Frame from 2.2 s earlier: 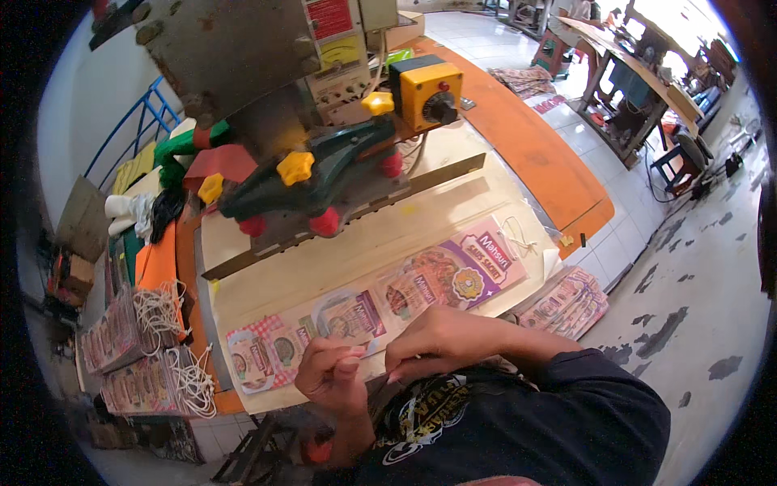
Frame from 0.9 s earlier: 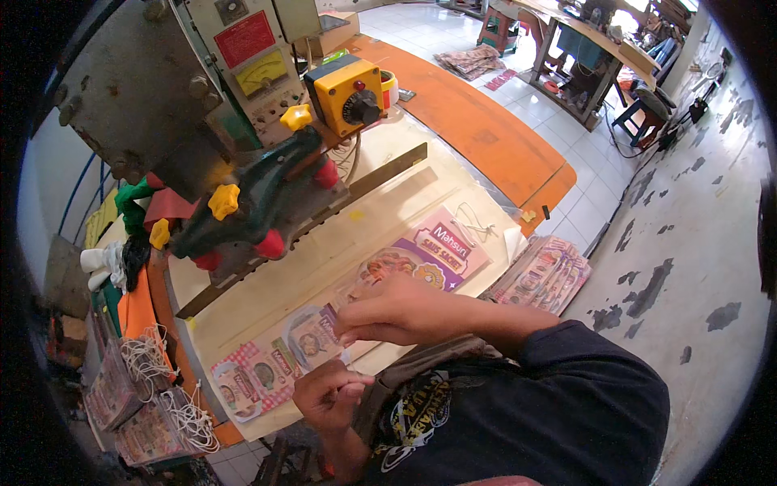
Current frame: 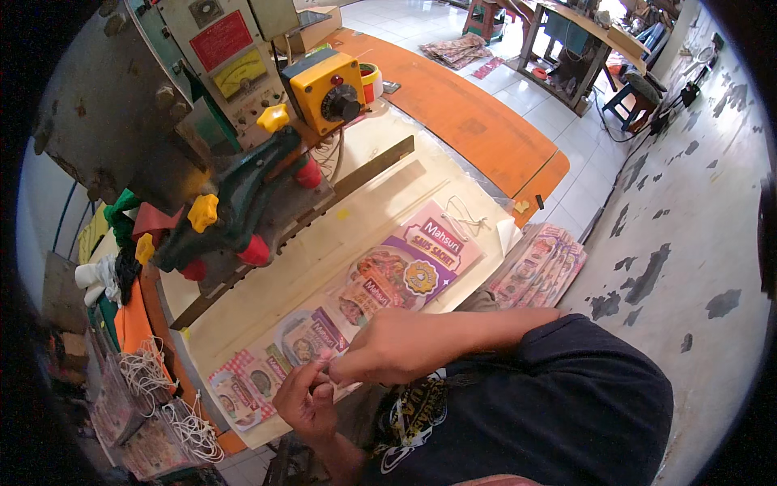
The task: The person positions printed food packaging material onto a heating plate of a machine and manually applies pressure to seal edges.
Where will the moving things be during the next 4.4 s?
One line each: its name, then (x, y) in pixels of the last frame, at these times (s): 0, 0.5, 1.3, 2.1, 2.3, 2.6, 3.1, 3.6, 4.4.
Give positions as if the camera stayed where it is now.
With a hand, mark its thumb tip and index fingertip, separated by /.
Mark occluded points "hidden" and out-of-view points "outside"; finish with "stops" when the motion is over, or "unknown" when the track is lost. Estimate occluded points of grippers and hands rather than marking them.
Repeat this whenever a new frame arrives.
long pink printed sachet strip: (346, 313) (346, 313) (346, 313) (346, 313) (346, 313) (351, 308) (350, 307) (335, 313) (352, 347)
thin clear plastic offcut: (325, 372) (328, 377) (347, 349) (334, 363) (342, 369) hidden hidden hidden hidden
left hand: (326, 380)/(319, 356) (326, 400)/(337, 386) (342, 390)/(333, 355) (343, 365)/(341, 354) (302, 390)/(311, 385) (220, 460)/(205, 455) (238, 403)/(216, 402) (207, 412)/(206, 405) (183, 432)/(203, 421)
right hand: (359, 378)/(354, 373) (352, 382)/(348, 376) (359, 341)/(351, 335) (364, 368)/(345, 359) (373, 333)/(354, 322) (440, 203)/(433, 188) (456, 197)/(455, 177) (457, 176)/(450, 162) (475, 148)/(459, 164)

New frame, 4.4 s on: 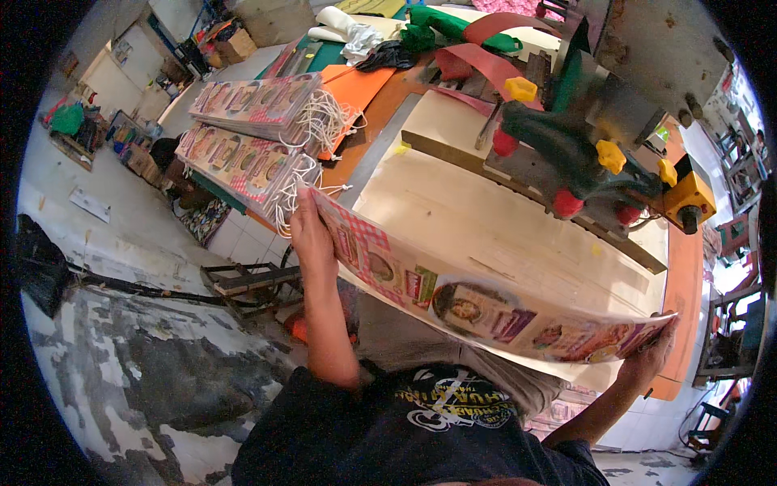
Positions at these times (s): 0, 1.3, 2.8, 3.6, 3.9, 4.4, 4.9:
long pink printed sachet strip: (483, 313) (484, 263) (533, 282) (492, 294) (499, 298) stops
left hand: (296, 188)/(322, 205) (311, 168)/(321, 178) (358, 181)/(356, 153) (370, 205)/(368, 184) (452, 258)/(459, 227) (466, 287)/(481, 251) (460, 284)/(479, 251)
right hand: (676, 322)/(659, 316) (663, 300)/(651, 295) (690, 318)/(679, 313) (638, 325)/(643, 322) (604, 316)/(617, 296) (568, 319)/(607, 285) (602, 322)/(635, 300)

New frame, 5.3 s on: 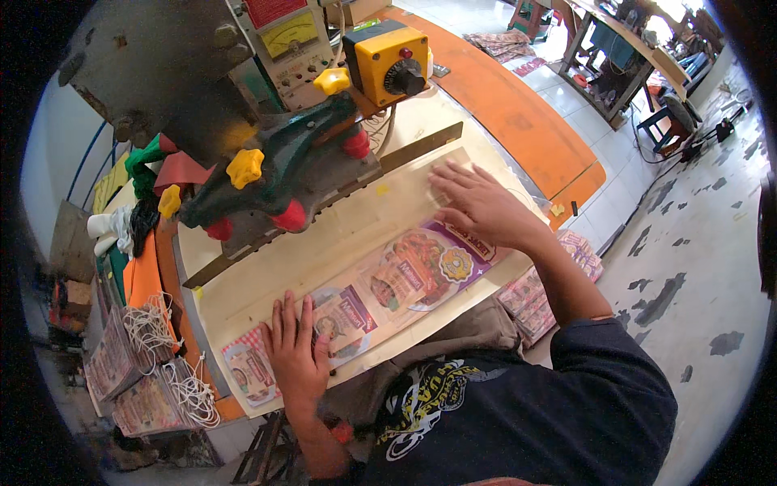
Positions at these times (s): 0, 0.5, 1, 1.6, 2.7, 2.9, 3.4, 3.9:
left hand: (324, 334)/(307, 298) (327, 334)/(310, 300) (327, 334)/(309, 299) (327, 334)/(298, 298) (315, 343)/(288, 307) (254, 385)/(248, 361) (177, 419)/(161, 409) (186, 424)/(167, 408)
right hand: (440, 214)/(434, 173) (451, 174)/(448, 151) (470, 160)/(473, 131) unknown

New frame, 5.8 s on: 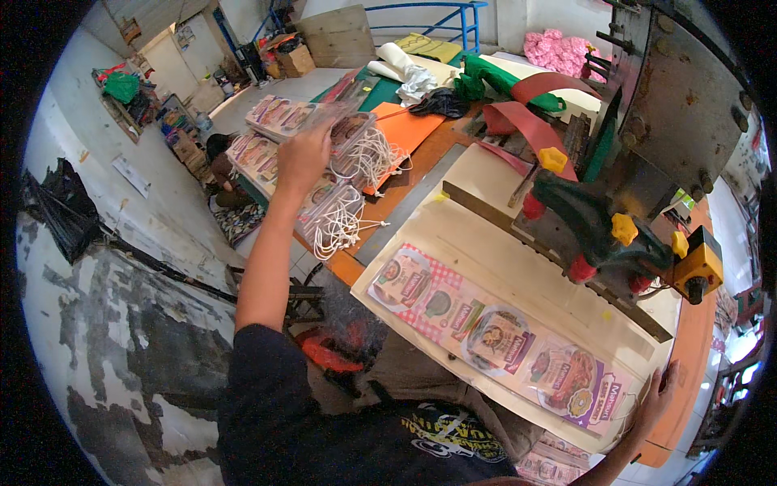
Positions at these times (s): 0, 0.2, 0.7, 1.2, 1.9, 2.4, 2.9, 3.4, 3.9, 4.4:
long pink printed sachet strip: (303, 122) (303, 123) (305, 135) (306, 135) (273, 121) (294, 179) (403, 322) (533, 368) (568, 380) (529, 379)
left hand: (328, 139)/(330, 121) (318, 147)/(322, 130) (279, 153)/(281, 149) (288, 145)/(290, 144) (247, 154)/(257, 145) (243, 183)/(241, 202) (308, 249)/(290, 250) (435, 265)/(409, 253) (435, 246)/(397, 238) (400, 232)/(371, 232)

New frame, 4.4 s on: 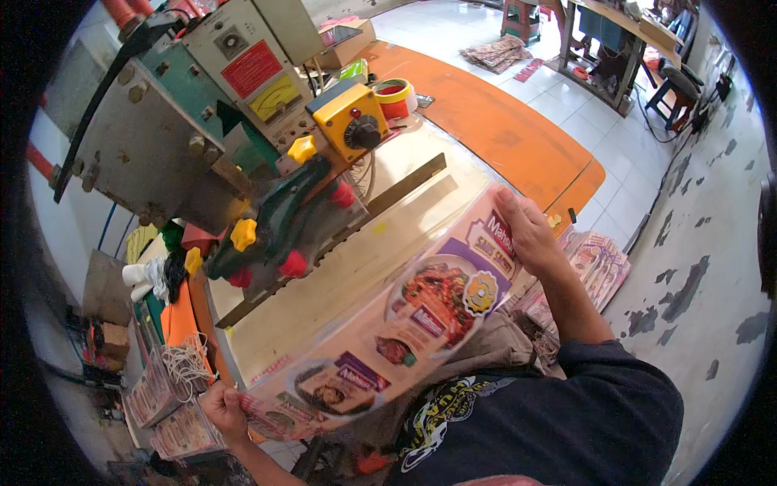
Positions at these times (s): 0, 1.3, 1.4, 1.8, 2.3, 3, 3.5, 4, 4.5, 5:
long pink printed sachet strip: (370, 358) (366, 339) (368, 358) (363, 345) (352, 302) (344, 288) (345, 287) (341, 287) (336, 292) (335, 290)
left hand: (228, 390)/(232, 403) (227, 396)/(231, 377) (233, 404)/(232, 383) (240, 409)/(244, 396) (240, 357)/(236, 348) (241, 349)/(237, 339) (239, 351)/(236, 340) (242, 350)/(237, 338) (248, 346)/(245, 336) (247, 341)/(243, 333)
right hand: (503, 189)/(476, 213) (515, 168)/(488, 191) (511, 171)/(486, 191) (515, 174)/(499, 194) (463, 195)/(480, 196) (444, 196)/(449, 193) (446, 197)/(450, 192) (444, 194)/(449, 191) (449, 186)/(456, 186) (450, 186)/(454, 183)

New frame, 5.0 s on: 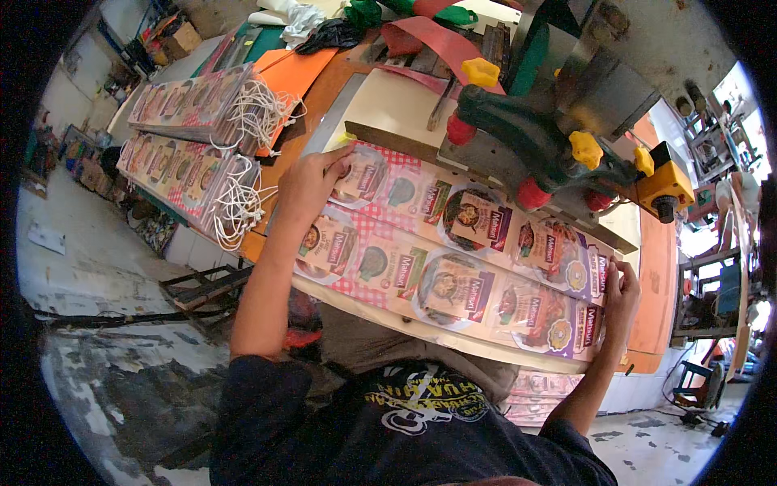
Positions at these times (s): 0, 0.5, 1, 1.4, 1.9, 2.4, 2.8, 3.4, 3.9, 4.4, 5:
left hand: (349, 161)/(350, 149) (349, 160)/(352, 150) (343, 161)/(345, 149) (333, 157)/(339, 142) (328, 157)/(338, 141) (329, 156)/(336, 142) (331, 155)/(334, 141) (331, 156)/(334, 143) (317, 157)/(316, 148) (365, 204)/(370, 175) (360, 195)/(357, 180)
right hand: (613, 264)/(612, 263) (614, 264)/(612, 262) (614, 268)/(612, 266) (611, 266)/(611, 265) (608, 268)/(607, 267) (608, 268)/(606, 267) (606, 267)/(605, 264) (606, 268)/(604, 268) (613, 271)/(610, 270) (634, 270)/(631, 277) (634, 273)/(631, 277)

